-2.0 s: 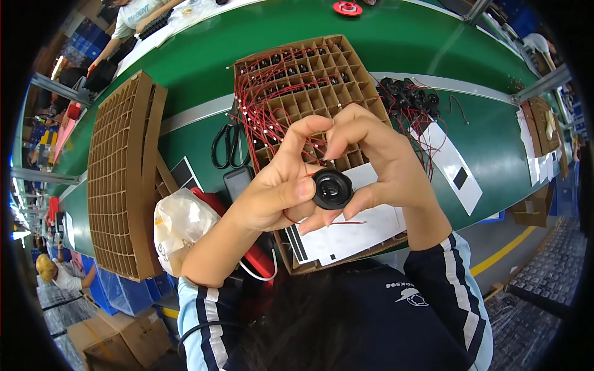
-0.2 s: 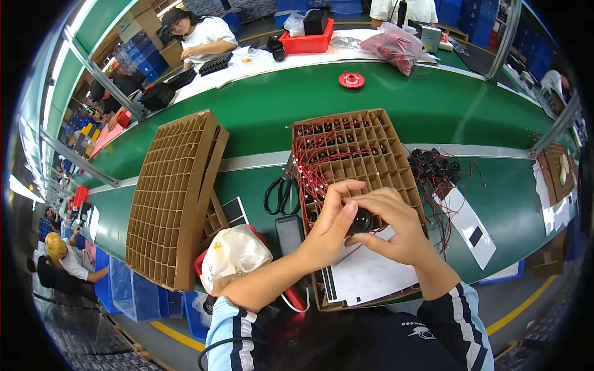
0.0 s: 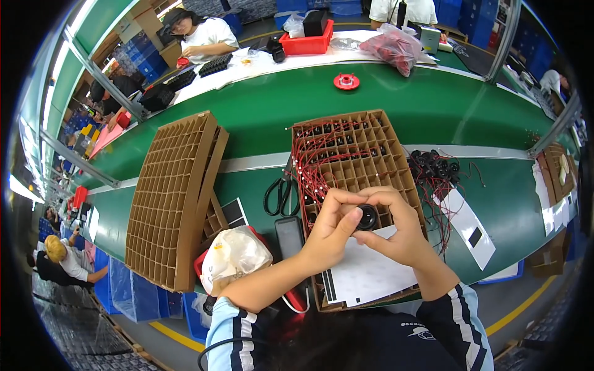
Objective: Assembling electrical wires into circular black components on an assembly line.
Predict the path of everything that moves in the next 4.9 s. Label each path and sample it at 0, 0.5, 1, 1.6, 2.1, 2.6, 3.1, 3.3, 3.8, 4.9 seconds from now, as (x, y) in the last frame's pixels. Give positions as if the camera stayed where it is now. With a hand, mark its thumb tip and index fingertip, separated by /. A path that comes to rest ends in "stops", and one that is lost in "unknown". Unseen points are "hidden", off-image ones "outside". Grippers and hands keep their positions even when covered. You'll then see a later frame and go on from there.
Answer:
round black speaker with red and black wires: (366, 217) (362, 219) (362, 220) (365, 225) (370, 235) (371, 239) (370, 241) (372, 238) (368, 228) (392, 206)
left hand: (354, 206)/(358, 195) (355, 216)/(366, 203) (352, 207)/(368, 203) (377, 237)/(370, 210) (381, 249)/(378, 207) (382, 254)/(378, 221) (380, 256)/(377, 230) (381, 256)/(377, 230) (367, 242)/(374, 214) (379, 243)/(369, 188)
right hand: (358, 234)/(367, 200) (359, 238)/(360, 200) (368, 228)/(358, 208) (374, 215)/(361, 211) (369, 222)/(367, 221) (364, 225)/(371, 227) (363, 228)/(379, 229) (367, 224)/(376, 226) (364, 240)/(360, 213) (383, 211)/(388, 193)

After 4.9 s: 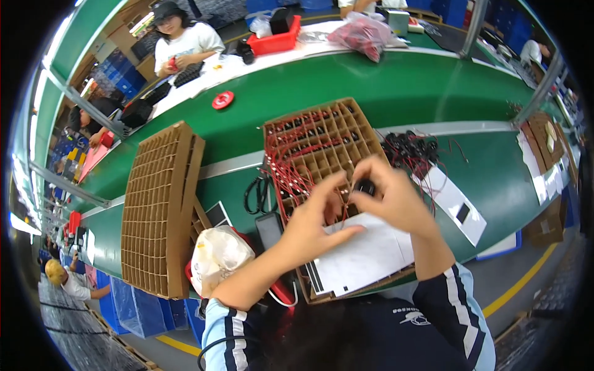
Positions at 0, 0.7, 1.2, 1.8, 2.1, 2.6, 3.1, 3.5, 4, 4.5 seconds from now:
round black speaker with red and black wires: (365, 189) (516, 164) (499, 189) (416, 140) hidden hidden hidden hidden hidden hidden
round black speaker with red and black wires: hidden hidden hidden (266, 91) (284, 194) (307, 228) (302, 223) (303, 223) (302, 226) (312, 235)
left hand: (357, 229)/(339, 174) (316, 128)/(313, 120) (341, 130)/(338, 124) (230, 91)/(244, 103) (270, 179)/(273, 183) (303, 212)/(301, 213) (298, 205)/(298, 209) (301, 209)/(300, 212) (302, 209)/(300, 210) (320, 232)/(313, 224)
right hand: (356, 196)/(359, 177) (516, 173)/(519, 149) (504, 198)/(498, 170) (415, 144)/(420, 130) (392, 158)/(394, 139) (318, 245)/(312, 236) (316, 242)/(311, 236) (315, 242)/(313, 234) (315, 248)/(311, 236) (328, 292)/(337, 281)

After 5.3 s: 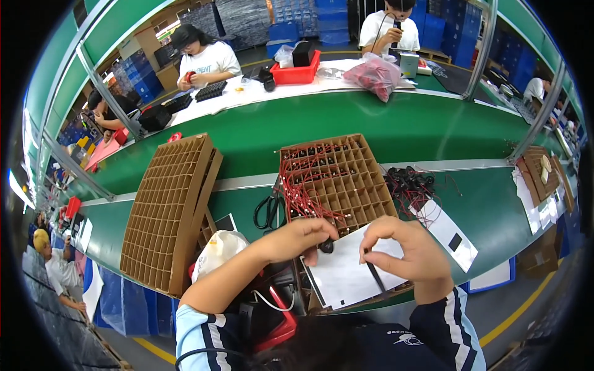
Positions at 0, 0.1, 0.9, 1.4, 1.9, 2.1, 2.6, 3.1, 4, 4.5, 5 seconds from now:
round black speaker with red and black wires: (326, 245) (336, 228) (354, 213) (356, 209) (353, 208) (352, 209) (349, 210) (349, 211) (346, 201) stops
black adhesive foam strip: (375, 274) (380, 260) (384, 228) (385, 228) (384, 228) (383, 228) (377, 223) (372, 218) (373, 212) (366, 214) (359, 208)
left hand: (330, 235)/(336, 237) (339, 218)/(346, 219) (359, 224)/(363, 204) (357, 219)/(360, 196) (354, 213)/(352, 201) (353, 213)/(350, 201) (353, 211)/(345, 206) (356, 217)/(344, 205) (337, 192)/(335, 190) (350, 205)/(338, 195) (349, 204)/(350, 196)
right hand: (370, 259)/(365, 244) (369, 246)/(359, 229) (372, 222)/(371, 215) (371, 220)/(370, 216) (365, 220)/(365, 213) (364, 220)/(364, 214) (363, 218)/(364, 213) (361, 219)/(364, 213) (361, 207)/(363, 211) stops

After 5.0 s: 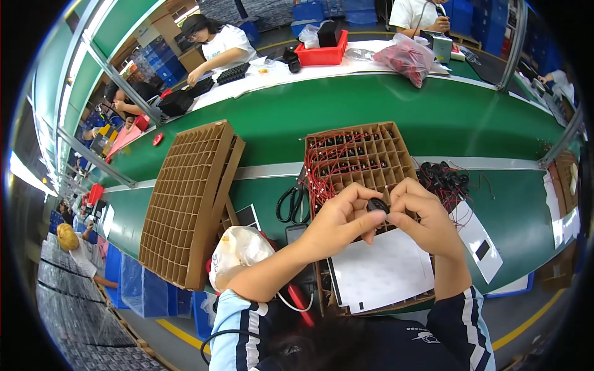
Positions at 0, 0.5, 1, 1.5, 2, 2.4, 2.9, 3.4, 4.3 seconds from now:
black adhesive foam strip: (389, 215) (386, 214) (380, 207) (380, 210) (382, 208) (381, 210) (381, 204) (377, 197) (382, 202)
left hand: (378, 211)/(380, 200) (377, 208)/(369, 202) (378, 205)/(361, 194) (376, 211)/(365, 202) (380, 211)/(372, 201) (378, 208)/(368, 202) (378, 206)/(369, 195) (370, 193)/(360, 189) (370, 202)/(366, 196)
right hand: (388, 220)/(395, 220) (388, 220)/(394, 221) (386, 217)/(393, 216) (386, 217)/(393, 215) (384, 220)/(396, 217) (385, 219)/(395, 219) (390, 219)/(396, 218) (386, 207)/(390, 210) (393, 218)/(399, 218)

